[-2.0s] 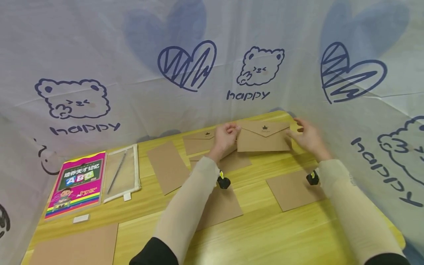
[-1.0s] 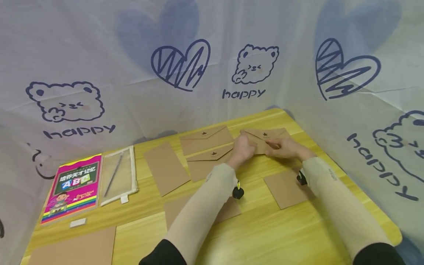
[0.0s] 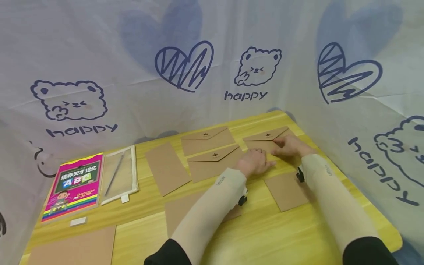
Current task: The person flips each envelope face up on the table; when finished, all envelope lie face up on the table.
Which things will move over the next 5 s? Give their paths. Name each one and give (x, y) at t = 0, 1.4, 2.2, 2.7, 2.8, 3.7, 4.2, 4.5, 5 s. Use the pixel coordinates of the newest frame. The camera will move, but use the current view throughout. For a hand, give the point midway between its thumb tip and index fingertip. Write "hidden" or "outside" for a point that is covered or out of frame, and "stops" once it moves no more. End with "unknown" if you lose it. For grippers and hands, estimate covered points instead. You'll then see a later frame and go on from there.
brown paper envelope: (269, 141) (260, 130) stops
left hand: (265, 155) (254, 146) (253, 146) (256, 143) (257, 143) (278, 186) (285, 202) stops
right hand: (268, 145) (255, 138) (254, 137) (254, 135) (255, 135) (285, 150) (303, 166) (306, 170) (307, 169)

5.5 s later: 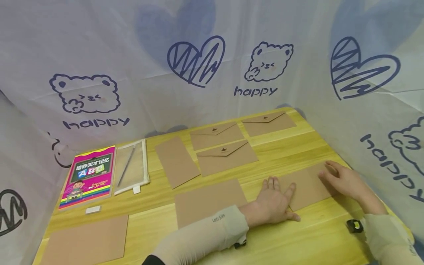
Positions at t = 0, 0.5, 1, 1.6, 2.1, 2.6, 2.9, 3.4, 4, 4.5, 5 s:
brown paper envelope: (305, 185) (310, 186) (312, 186) (314, 176) (310, 164) (302, 163) (296, 162) (296, 150) (293, 149) (288, 151) (286, 151)
left hand: (293, 197) (291, 193) (290, 195) (289, 182) (281, 167) (274, 164) (267, 154) (266, 150) (277, 164) (278, 167) (280, 167)
right hand: (317, 164) (326, 164) (325, 164) (329, 156) (327, 151) (322, 148) (320, 144) (320, 138) (311, 134) (297, 139) (286, 150)

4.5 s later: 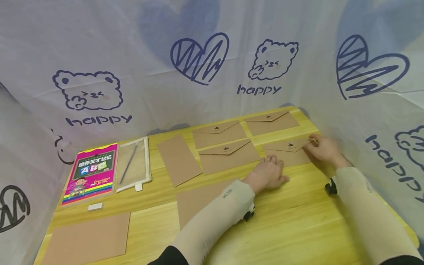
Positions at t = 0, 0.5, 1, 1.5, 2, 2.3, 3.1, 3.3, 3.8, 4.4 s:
brown paper envelope: (291, 151) (290, 151) (286, 144) (285, 143) (285, 143) (285, 143) stops
left hand: (281, 167) (283, 167) (280, 159) (279, 159) (278, 158) (278, 157) (271, 146) (262, 146) (220, 166) (182, 198)
right hand: (301, 139) (290, 150) (285, 143) (283, 141) (282, 141) (282, 141) (283, 135) (276, 136) (251, 159) (238, 184)

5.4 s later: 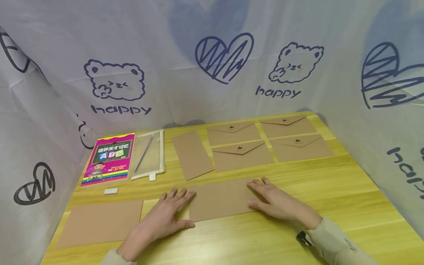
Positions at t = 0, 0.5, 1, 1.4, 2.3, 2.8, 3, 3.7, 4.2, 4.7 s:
brown paper envelope: (223, 199) (222, 199) (223, 196) (223, 195) (226, 184) (239, 186) (243, 186) (265, 181) (286, 178) (301, 177)
left hand: (194, 203) (195, 203) (193, 201) (194, 200) (196, 187) (205, 181) (210, 179) (231, 172) (251, 170) (268, 170)
right hand: (245, 188) (243, 188) (246, 196) (247, 196) (251, 173) (261, 160) (266, 162) (285, 158) (304, 156) (319, 156)

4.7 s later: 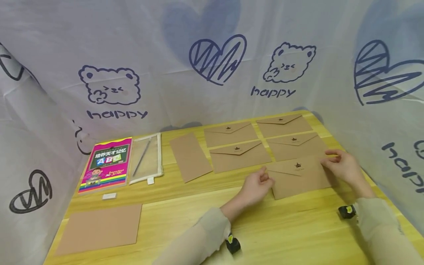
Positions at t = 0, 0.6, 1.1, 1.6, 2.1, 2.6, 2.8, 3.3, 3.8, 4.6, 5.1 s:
brown paper envelope: (298, 176) (308, 176) (311, 172) (312, 174) stops
left hand: (265, 170) (275, 169) (279, 171) (285, 174) (290, 179) (289, 178) (284, 168) (244, 155) (209, 165) unknown
right hand: (316, 154) (325, 155) (329, 157) (325, 160) (319, 163) (319, 163) (317, 159) (282, 144) (236, 135) (187, 135) (181, 138)

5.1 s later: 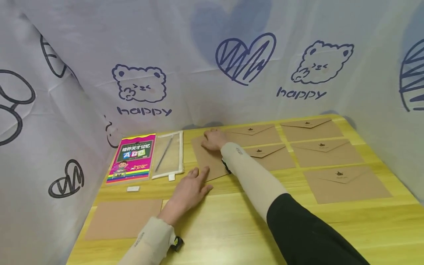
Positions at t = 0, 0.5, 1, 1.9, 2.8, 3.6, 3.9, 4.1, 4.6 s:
brown paper envelope: (211, 156) (212, 159) (210, 160) (199, 158) (224, 163) (260, 188) (269, 191) (272, 191) (272, 193)
left hand: (209, 173) (207, 170) (202, 175) (181, 171) (191, 172) (224, 183) (232, 186) (236, 186) (241, 187)
right hand: (202, 137) (202, 136) (203, 133) (214, 133) (247, 143) (278, 163) (282, 166) (282, 172) (282, 185)

